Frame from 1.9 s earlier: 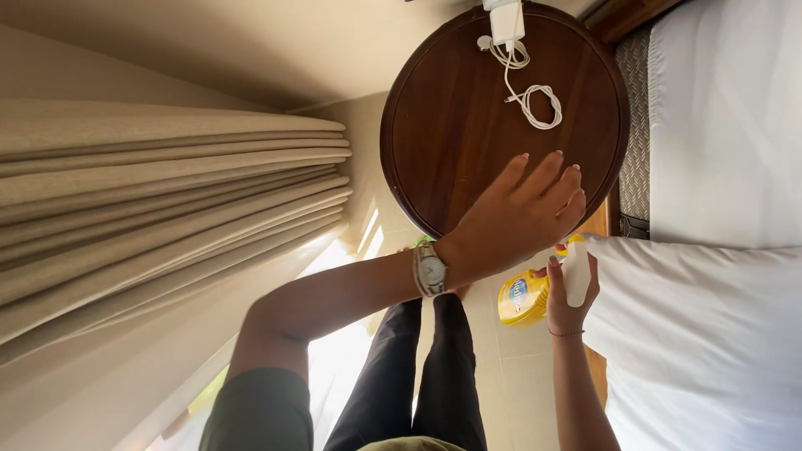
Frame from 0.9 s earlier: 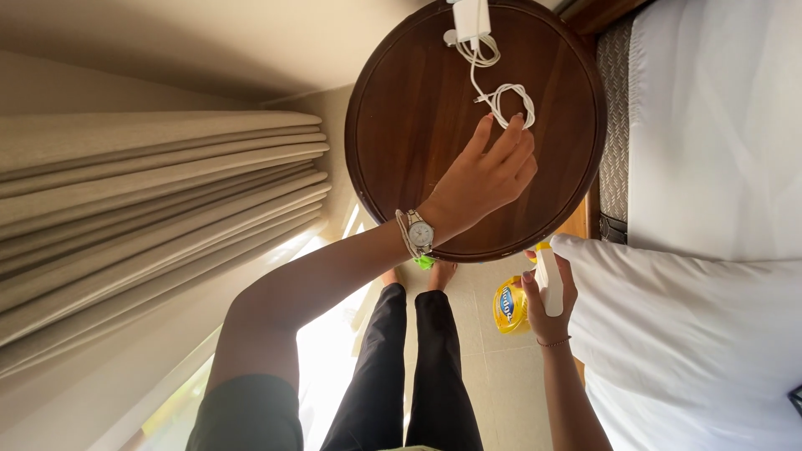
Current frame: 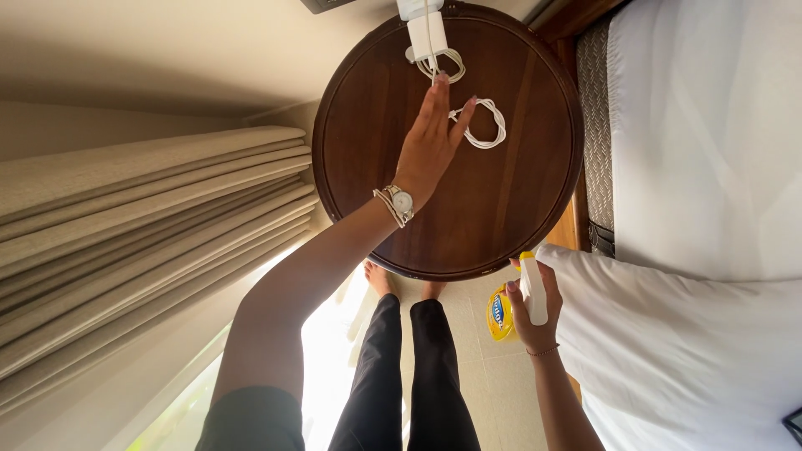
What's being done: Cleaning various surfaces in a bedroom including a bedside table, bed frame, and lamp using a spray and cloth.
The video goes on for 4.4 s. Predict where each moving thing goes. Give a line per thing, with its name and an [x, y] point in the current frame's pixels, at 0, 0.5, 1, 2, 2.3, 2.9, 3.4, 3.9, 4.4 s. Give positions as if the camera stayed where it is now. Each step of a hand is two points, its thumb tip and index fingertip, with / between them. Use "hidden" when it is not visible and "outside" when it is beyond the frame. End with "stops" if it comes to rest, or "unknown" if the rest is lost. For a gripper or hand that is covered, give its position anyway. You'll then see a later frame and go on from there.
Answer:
yellow spray bottle: [511, 307] [511, 299] [511, 298] [506, 308] [485, 311] [474, 345] [495, 309] [462, 346] [494, 336]
coiled white charging cables: [476, 115] [479, 116] [474, 115] [484, 118] [471, 114] [465, 112] [464, 113] [468, 112] [457, 124]
left hand: [432, 134]/[473, 95] [438, 117]/[486, 83] [447, 138]/[480, 117] [473, 129]/[474, 119] [454, 124]/[459, 107] [447, 125]/[455, 99] [447, 127]/[453, 101] [445, 119]/[457, 97] [432, 128]/[451, 109]
right hand: [510, 284]/[524, 262] [509, 279]/[520, 259] [506, 278]/[520, 258] [508, 272]/[513, 262] [482, 279]/[490, 264] [443, 316]/[453, 301] [495, 274]/[504, 259] [444, 329]/[459, 299] [495, 329]/[505, 326]

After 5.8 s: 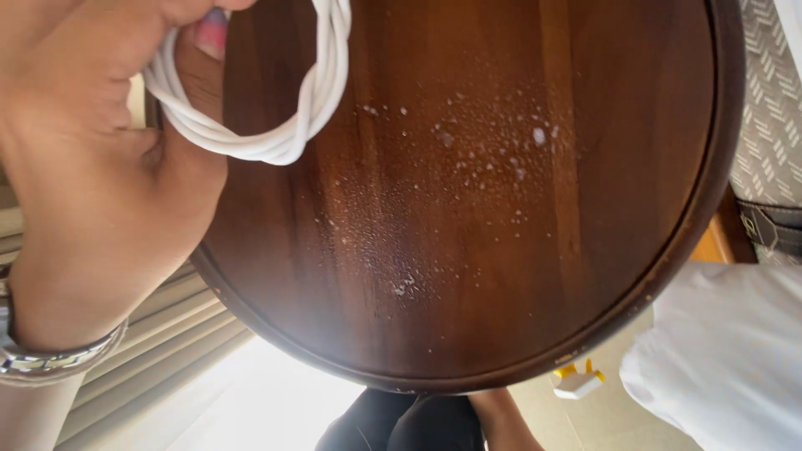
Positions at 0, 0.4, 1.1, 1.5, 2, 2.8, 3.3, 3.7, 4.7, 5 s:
coiled white charging cables: [251, 69] [280, 46] outside outside outside outside outside outside outside outside
green cloth: hidden [459, 385] [652, 230] [633, 151] outside [231, 195] [355, 363] [484, 421] [668, 81] [545, 54]
left hand: [88, 60]/[103, 3] [215, 101]/outside [237, 58]/outside [207, 16]/outside outside [199, 32]/[173, 13] [205, 25]/outside [194, 46]/outside [195, 38]/outside [208, 45]/[176, 8]
right hand: [448, 310]/[444, 305] [450, 355]/[450, 341] [551, 304]/[624, 211] [523, 211]/[617, 124] outside [181, 283]/[141, 218] [341, 416]/[294, 373] [497, 448]/[449, 415] [601, 107]/[713, 27] [410, 80]/outside

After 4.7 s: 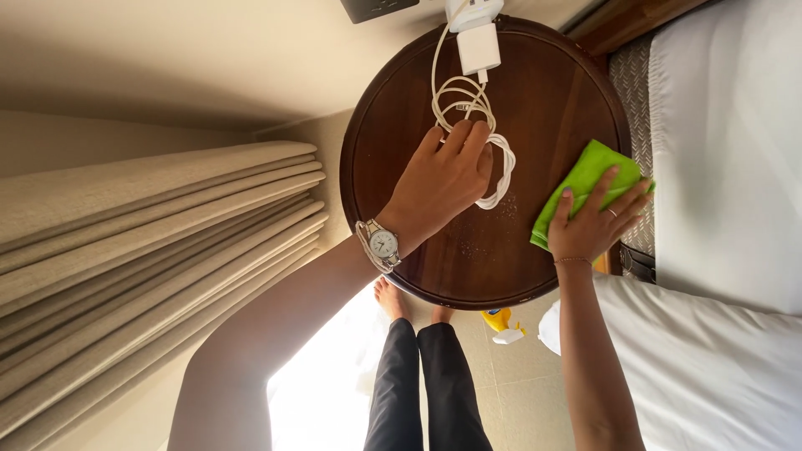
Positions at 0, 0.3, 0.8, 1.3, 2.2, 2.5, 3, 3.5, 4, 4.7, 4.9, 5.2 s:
green cloth: [589, 195] [554, 170] [406, 169] [506, 245] [455, 97] [396, 139] [441, 259] [563, 240] [585, 117] [381, 164] [368, 204] [450, 276]
left hand: [467, 162]/[467, 149] [471, 166]/[466, 154] [471, 165]/[463, 156] [471, 168]/[464, 159] [473, 165]/[465, 151] [474, 169]/[467, 155] [475, 168]/[470, 156] [469, 172]/[465, 159] [474, 172]/[463, 163] [480, 176]/[470, 158] [471, 173]/[464, 160] [472, 176]/[465, 163]
right hand: [567, 187]/[616, 167] [494, 156]/[535, 121] [369, 199]/[376, 152] [453, 272]/[455, 233] [403, 105]/[423, 57] [350, 167]/[361, 117] [387, 298]/[384, 258] [526, 272]/[534, 233] [531, 111]/[565, 72] [342, 201]/[340, 155] [340, 247]/[330, 210] [399, 317]/[386, 283]

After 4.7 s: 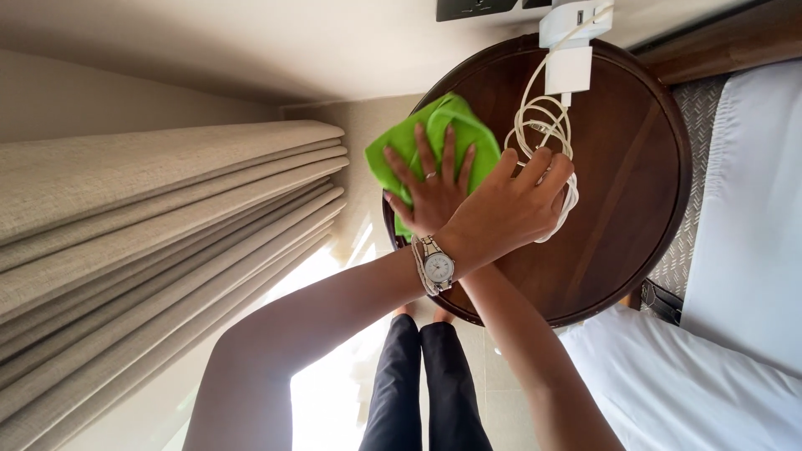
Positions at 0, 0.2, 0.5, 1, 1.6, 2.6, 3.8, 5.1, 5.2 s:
coiled white charging cables: [554, 170] [551, 169] [552, 167] [550, 169] [540, 173] [515, 175] [511, 182] stops
green cloth: [432, 160] [412, 200] [480, 283] [624, 244] [486, 94] [662, 175] [402, 300] [477, 353] [479, 392]
left hand: [552, 193]/[544, 173] [541, 188]/[537, 174] [541, 191]/[536, 177] [542, 192]/[538, 178] [522, 192]/[525, 171] [504, 195]/[517, 174] [353, 276]/[366, 246] [425, 326]/[443, 312] [453, 350]/[476, 341]
right hand: [386, 193]/[391, 145] [376, 239]/[373, 201] [422, 317]/[415, 282] [585, 260]/[607, 226] [432, 109]/[446, 62] [633, 170]/[683, 136] [421, 291]/[412, 281] [441, 380]/[449, 366] [464, 389]/[469, 372]

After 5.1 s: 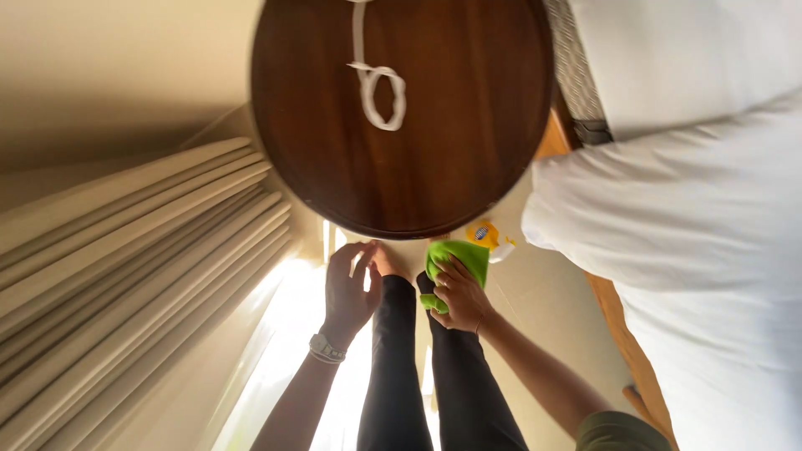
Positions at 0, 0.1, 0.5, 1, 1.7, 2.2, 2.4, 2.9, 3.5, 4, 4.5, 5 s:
coiled white charging cables: [380, 93] [380, 93] [380, 93] [380, 93] [380, 93] [380, 93] [380, 93] [380, 93] [342, 81] [313, 36] [325, 30] [329, 27]
green cloth: [455, 269] [475, 302] [491, 307] [491, 276] [491, 285] [516, 352] [510, 331] [479, 198] [446, 159] [392, 138] [446, 68] [437, 46]
clear water bottle with blue cap: hidden hidden [476, 202] [468, 203] [481, 235] [498, 319] [488, 295] [488, 135] [442, 96] [379, 75] [368, 60] [368, 60]
left hand: [371, 264]/[374, 242] [412, 273]/[424, 254] [461, 254]/[462, 227] [474, 221]/[468, 202] [481, 256]/[480, 237] [515, 373]/[528, 342] [512, 353]/[529, 317] [391, 129]/[347, 104] [333, 95]/[329, 93] [308, 53]/[274, 31] [326, 57]/[280, 21] [328, 57]/[287, 28]
right hand: [434, 309]/[436, 293] [461, 307]/[459, 290] [494, 280]/[500, 280] [493, 260]/[513, 241] [479, 272]/[491, 235] [497, 319]/[485, 279] [465, 304]/[459, 267] [457, 162]/[461, 115] [416, 125]/[413, 79] [358, 105]/[351, 56] [421, 40]/outside [393, 20]/outside

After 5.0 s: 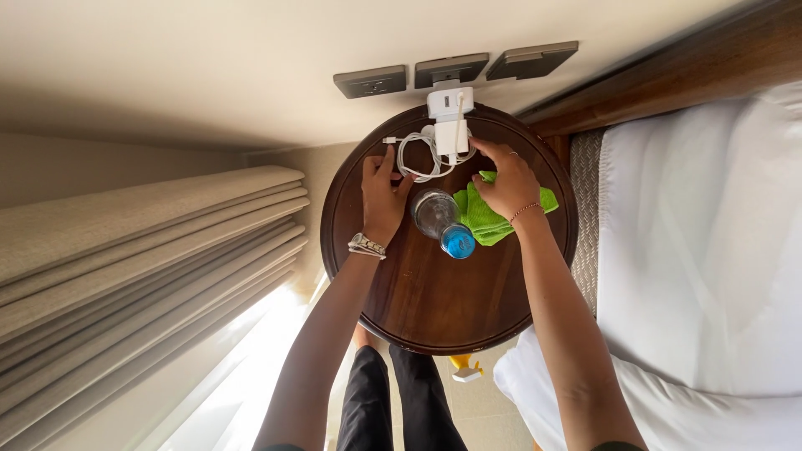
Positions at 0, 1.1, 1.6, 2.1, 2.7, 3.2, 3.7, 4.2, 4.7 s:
green cloth: [499, 213] outside outside outside outside [427, 365] [427, 363] [543, 383] hidden
clear medicine pouch with black trim: outside outside outside outside [499, 369] [400, 287] [400, 285] [458, 378] [458, 378]
left hand: [413, 176]/[393, 144] outside/[607, 422] outside outside [455, 411]/[444, 366] [365, 314]/[356, 283] [368, 308]/[349, 276] [476, 411]/[459, 351] [722, 410]/[725, 327]
right hand: [474, 179]/[471, 141] outside outside outside [529, 422]/[552, 382] [433, 316]/[445, 286] [426, 319]/[457, 287] [583, 401]/[564, 381] unknown

